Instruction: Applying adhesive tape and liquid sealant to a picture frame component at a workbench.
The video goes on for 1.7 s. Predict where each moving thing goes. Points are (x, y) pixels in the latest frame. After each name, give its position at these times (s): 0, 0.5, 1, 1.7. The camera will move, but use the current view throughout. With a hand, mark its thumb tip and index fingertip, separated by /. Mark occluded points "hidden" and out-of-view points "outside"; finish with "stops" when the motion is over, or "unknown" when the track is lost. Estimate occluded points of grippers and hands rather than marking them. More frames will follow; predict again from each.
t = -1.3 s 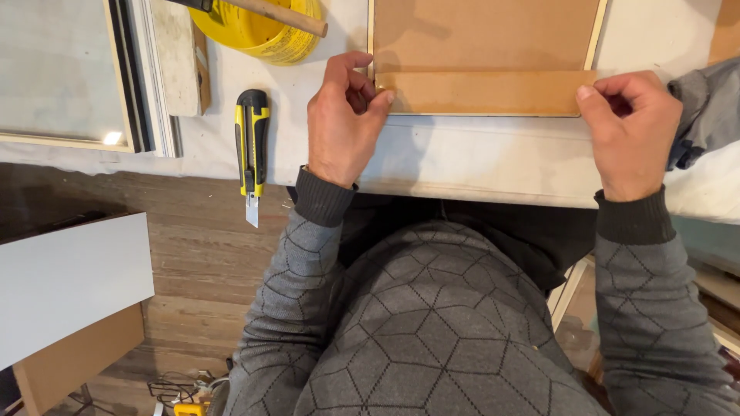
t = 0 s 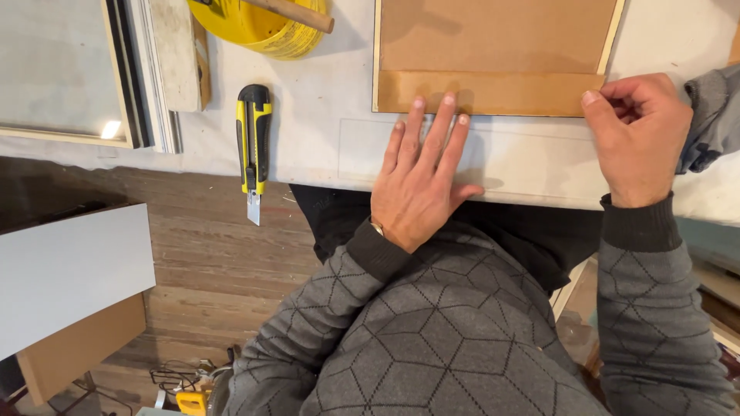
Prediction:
left hand: (478, 188)/(462, 117) (482, 185)/(446, 110) (463, 179)/(413, 110) (487, 188)/(440, 111)

